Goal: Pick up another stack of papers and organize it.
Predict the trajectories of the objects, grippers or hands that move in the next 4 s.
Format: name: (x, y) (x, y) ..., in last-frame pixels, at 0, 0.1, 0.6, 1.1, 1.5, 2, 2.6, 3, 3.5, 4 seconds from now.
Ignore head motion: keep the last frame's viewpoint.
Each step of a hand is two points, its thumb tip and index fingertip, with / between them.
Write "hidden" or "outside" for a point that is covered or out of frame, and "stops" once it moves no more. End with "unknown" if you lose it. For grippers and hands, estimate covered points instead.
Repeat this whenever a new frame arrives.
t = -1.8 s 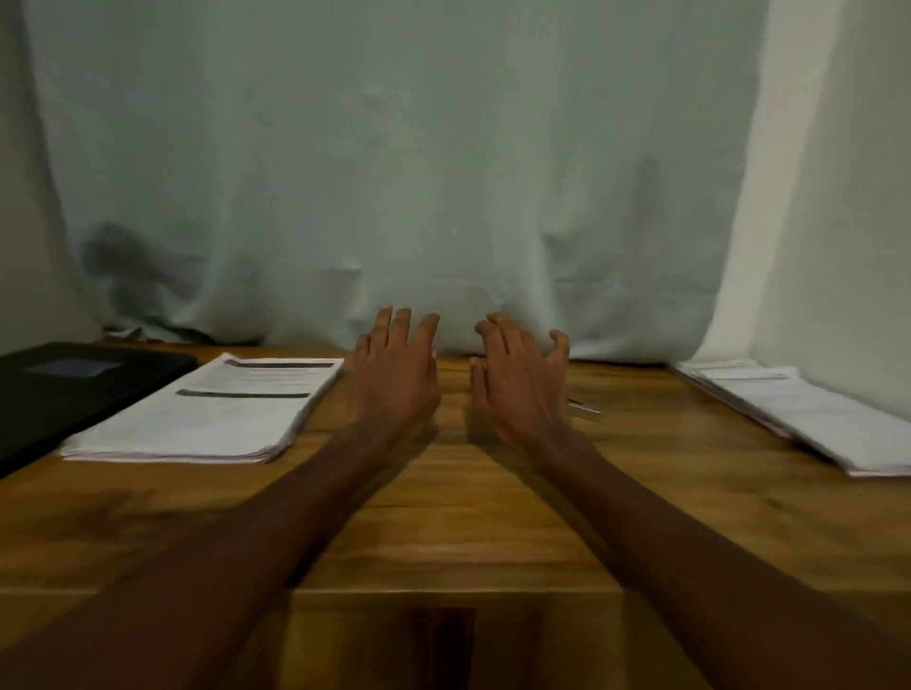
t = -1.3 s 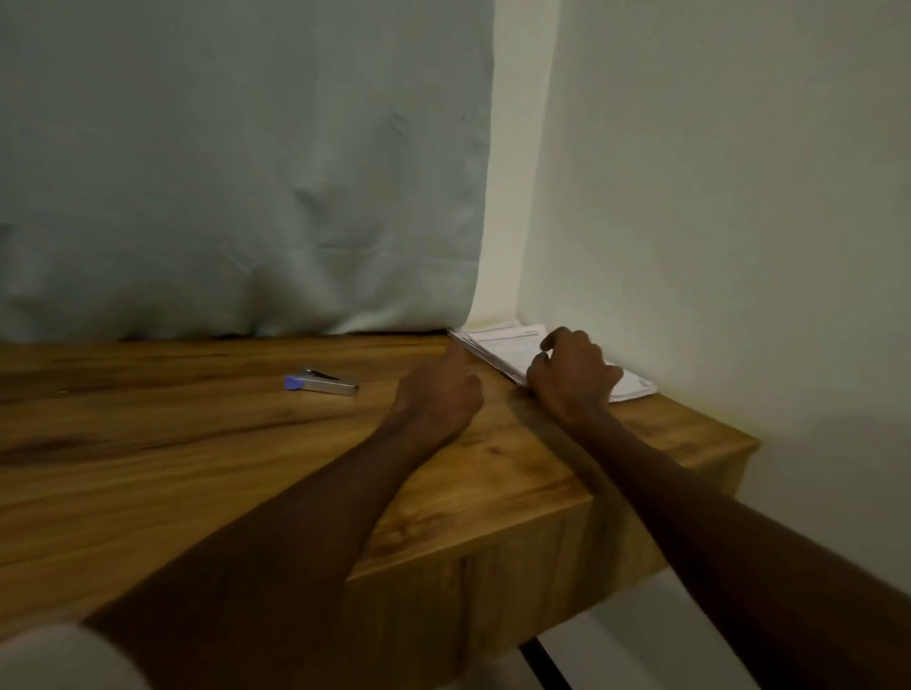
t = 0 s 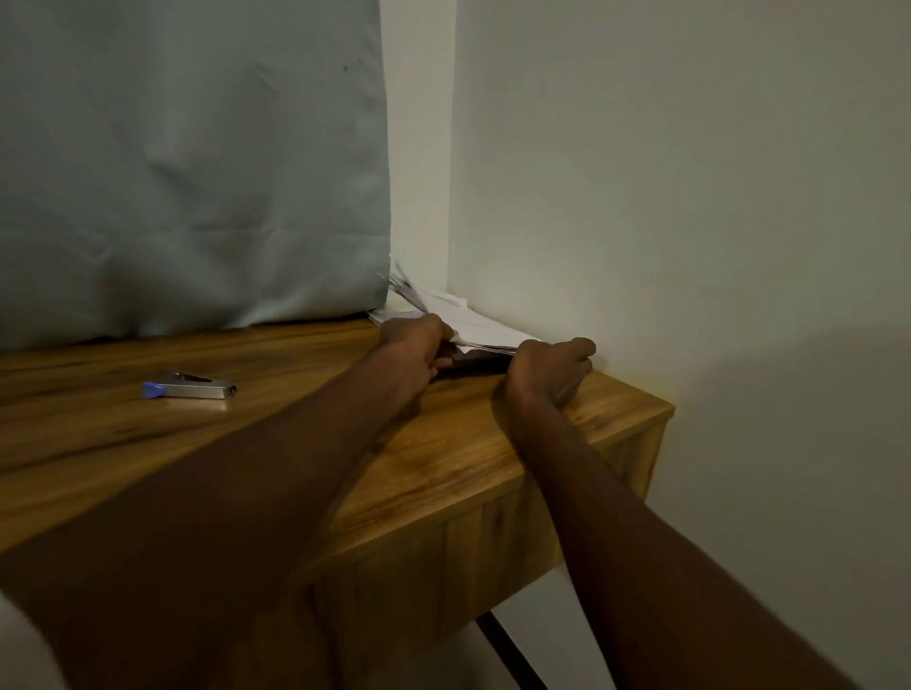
stack of white printed papers: (473, 326) (458, 313) (351, 280) (40, 249) outside outside outside outside outside outside
left hand: (452, 339)/(451, 337) (439, 328)/(439, 323) (255, 350)/(254, 349) outside outside outside outside outside outside outside
right hand: (547, 354)/(573, 347) (561, 347)/(581, 344) (480, 296)/(449, 325) (146, 321)/(139, 296) (106, 338)/(102, 312) (118, 336)/(118, 309) (110, 335)/(99, 302) (78, 336)/(68, 309) outside (7, 449)/outside

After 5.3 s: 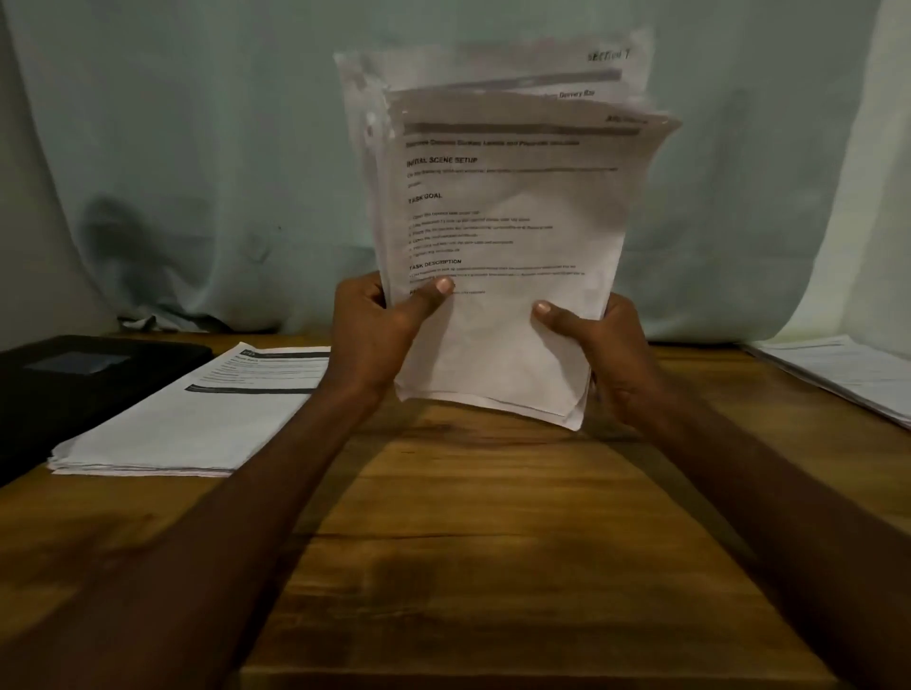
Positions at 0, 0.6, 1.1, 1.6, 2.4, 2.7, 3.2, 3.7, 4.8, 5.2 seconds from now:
stack of white printed papers: (505, 249) (492, 272) (492, 284) (494, 285) (496, 252) (488, 260) (504, 242) (495, 270) (513, 247) (514, 279)
left hand: (448, 283)/(435, 258) (447, 316)/(434, 299) (442, 275)/(427, 247) (451, 289)/(436, 274) (452, 318)/(428, 293) (456, 331)/(429, 307) (453, 329)/(424, 304) (455, 357)/(418, 330) (437, 337)/(417, 320) (471, 329)/(466, 322)
right hand: (537, 308)/(545, 286) (528, 305)/(532, 295) (555, 266)/(585, 253) (553, 276)/(556, 264) (513, 319)/(519, 289) (512, 328)/(521, 319) (510, 336)/(536, 328) (509, 367)/(533, 346) (498, 366)/(513, 343) (489, 363)/(490, 339)

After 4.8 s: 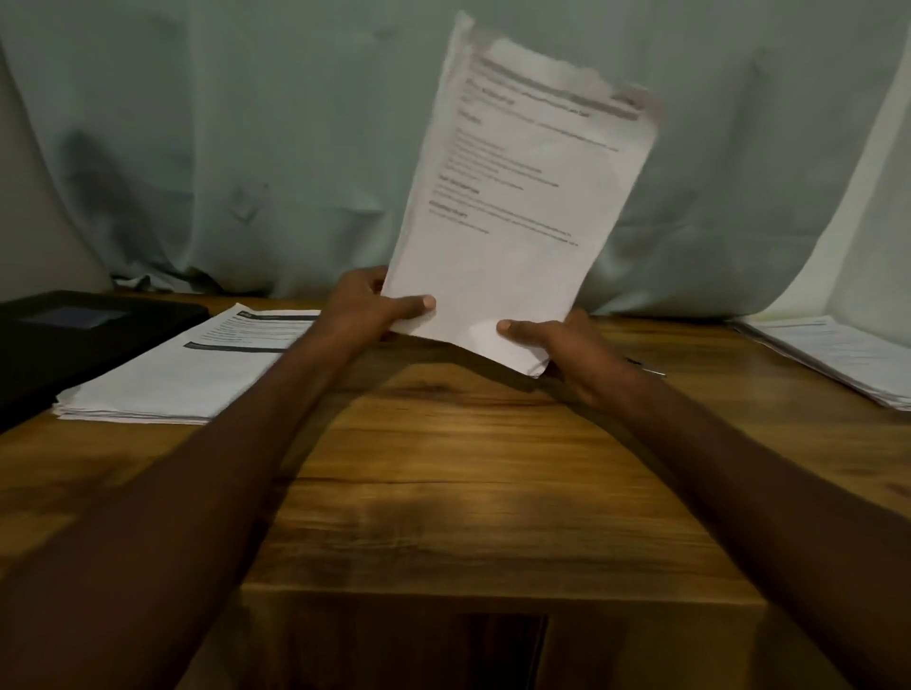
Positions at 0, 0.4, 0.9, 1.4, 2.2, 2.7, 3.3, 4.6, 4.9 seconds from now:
stack of white printed papers: (512, 211) (512, 243) (477, 244) (459, 277) (457, 291) (482, 302) (473, 282) (472, 277) (464, 278)
left hand: (434, 299)/(414, 283) (467, 291)/(463, 286) (410, 268)/(387, 242) (386, 284)/(367, 258) (387, 284)/(361, 262) (406, 276)/(384, 256) (421, 301)/(394, 283) (418, 299)/(378, 281) (411, 307)/(370, 291)
right hand: (493, 329)/(508, 308) (484, 326)/(486, 303) (573, 258)/(570, 254) (581, 288)/(581, 261) (577, 282)/(566, 281) (557, 298)/(558, 281) (548, 297)/(560, 268) (523, 330)/(550, 304) (517, 345)/(544, 314)

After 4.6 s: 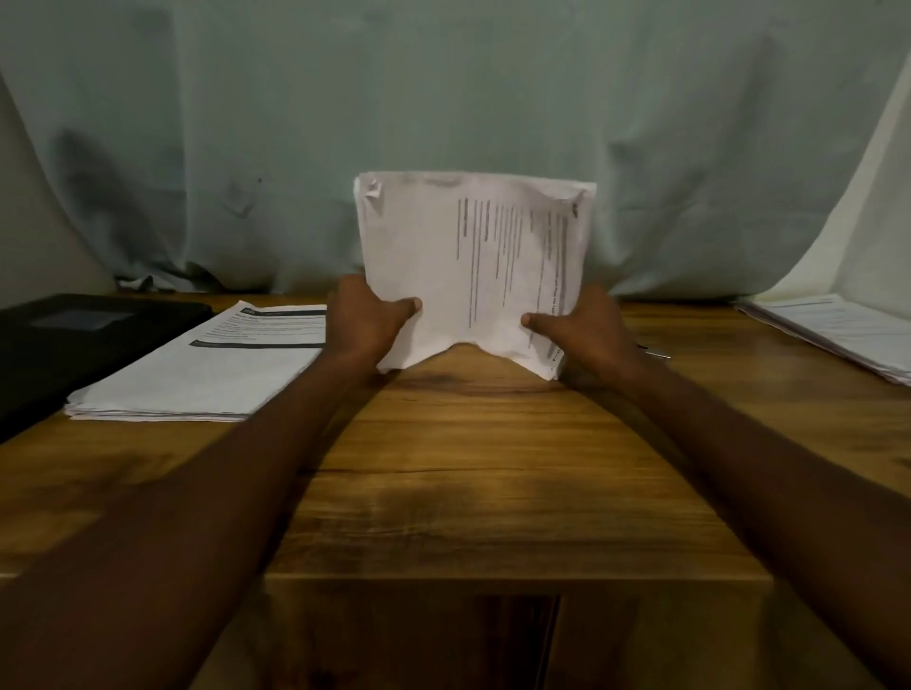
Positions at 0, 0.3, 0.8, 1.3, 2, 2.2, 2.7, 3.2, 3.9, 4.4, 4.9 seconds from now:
stack of white printed papers: (474, 266) (466, 268) (499, 263) (518, 252) (523, 244) (522, 245) (508, 249) (484, 259) (478, 265) (478, 259) (484, 264)
left hand: (421, 290)/(380, 274) (414, 299)/(372, 284) (405, 289)/(388, 296) (374, 287)/(377, 287) (379, 280)/(376, 280) (371, 284)/(373, 278) (342, 237)/(356, 259) (405, 273)/(401, 257) (416, 281)/(392, 258) (427, 288)/(393, 268) (426, 292)/(386, 277)
right hand: (527, 318)/(553, 291) (520, 333)/(547, 302) (555, 309)/(564, 292) (563, 302)/(565, 283) (570, 297)/(572, 280) (570, 297)/(574, 280) (569, 300)/(570, 278) (566, 290)/(577, 268) (522, 334)/(545, 295) (532, 330)/(555, 299) (533, 339)/(557, 303)

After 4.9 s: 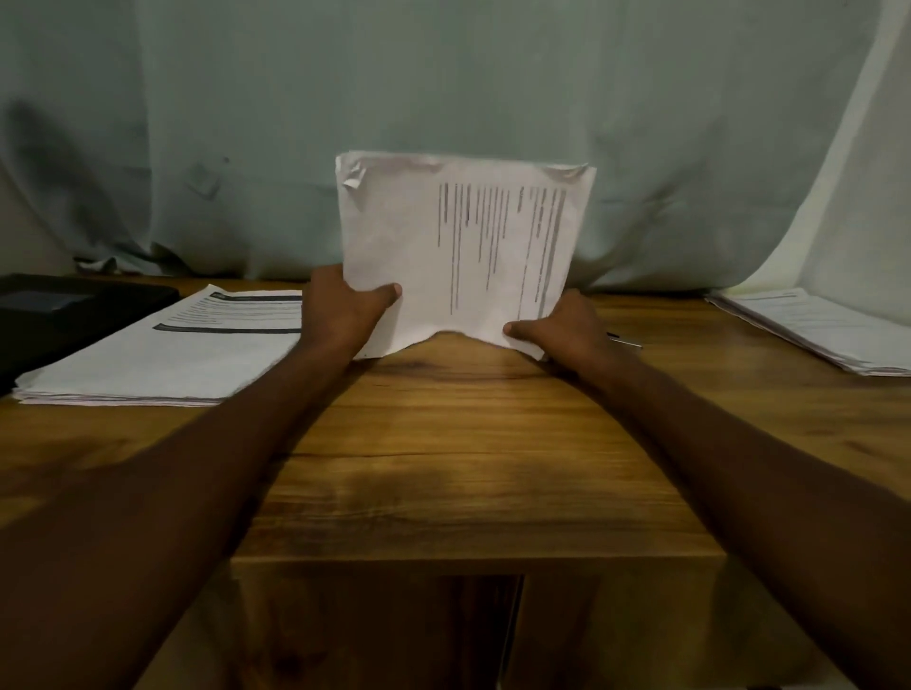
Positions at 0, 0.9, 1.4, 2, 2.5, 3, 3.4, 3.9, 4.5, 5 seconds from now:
stack of white printed papers: (460, 249) (440, 225) (453, 213) (457, 226) (504, 255) (462, 360) (472, 365) (482, 377) stops
left hand: (400, 276)/(359, 260) (417, 285)/(392, 263) (419, 278)/(392, 258) (427, 279)/(396, 261) (304, 201)/(378, 248) (406, 318)/(418, 303) (413, 280)/(423, 295) (380, 263)/(385, 279) (372, 264)/(375, 272) (369, 248)/(383, 274)
right hand: (507, 326)/(532, 291) (498, 279)/(497, 283) (498, 303)/(496, 293) (535, 283)/(527, 268) (553, 271)/(546, 252) (504, 302)/(484, 307) (517, 285)/(500, 294) stops

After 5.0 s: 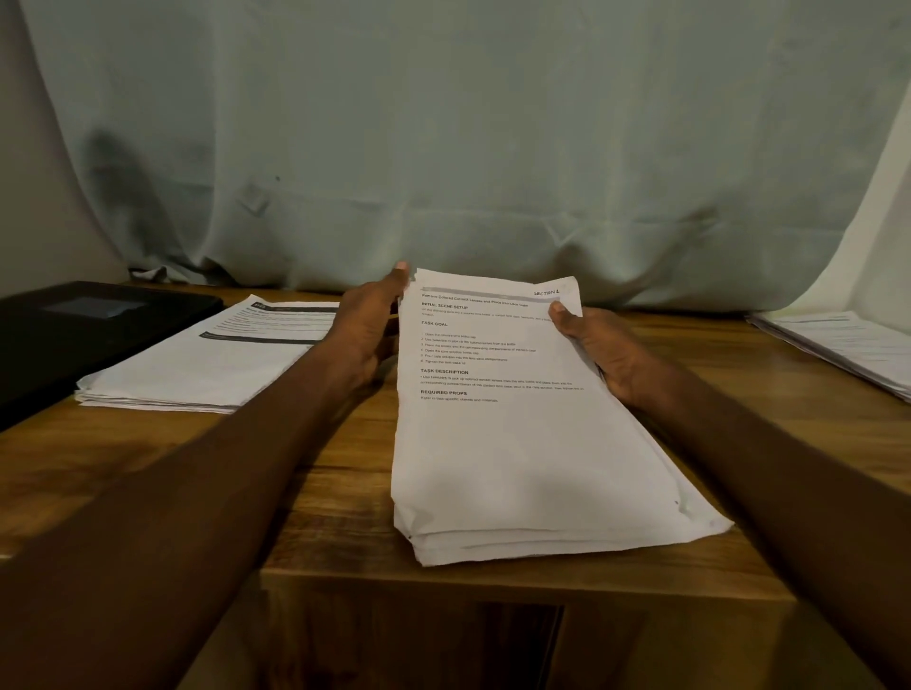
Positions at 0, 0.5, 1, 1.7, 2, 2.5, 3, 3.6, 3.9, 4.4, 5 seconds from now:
stack of white printed papers: (512, 396) (512, 382) (484, 331) (564, 265) (530, 240) (508, 258) (512, 218) (515, 221) (521, 231) (540, 246) (517, 246)
left hand: (408, 265)/(420, 290) (434, 277)/(446, 297) (430, 291)/(429, 278) (444, 340)/(445, 336) (438, 251)/(434, 268) (455, 296)/(456, 282) (464, 275)/(453, 245) (466, 300)/(437, 281) (466, 314)/(432, 300) (471, 335)/(448, 313) (449, 352)/(441, 346)
right hand: (549, 306)/(534, 314) (565, 303)/(551, 311) (531, 329)/(522, 318) (595, 287)/(604, 272) (573, 260)/(581, 241) (537, 297)/(537, 270) (534, 286)/(545, 257) (527, 316)/(545, 294) (519, 329)/(541, 307) (529, 323)/(544, 301) (538, 342)/(534, 321)

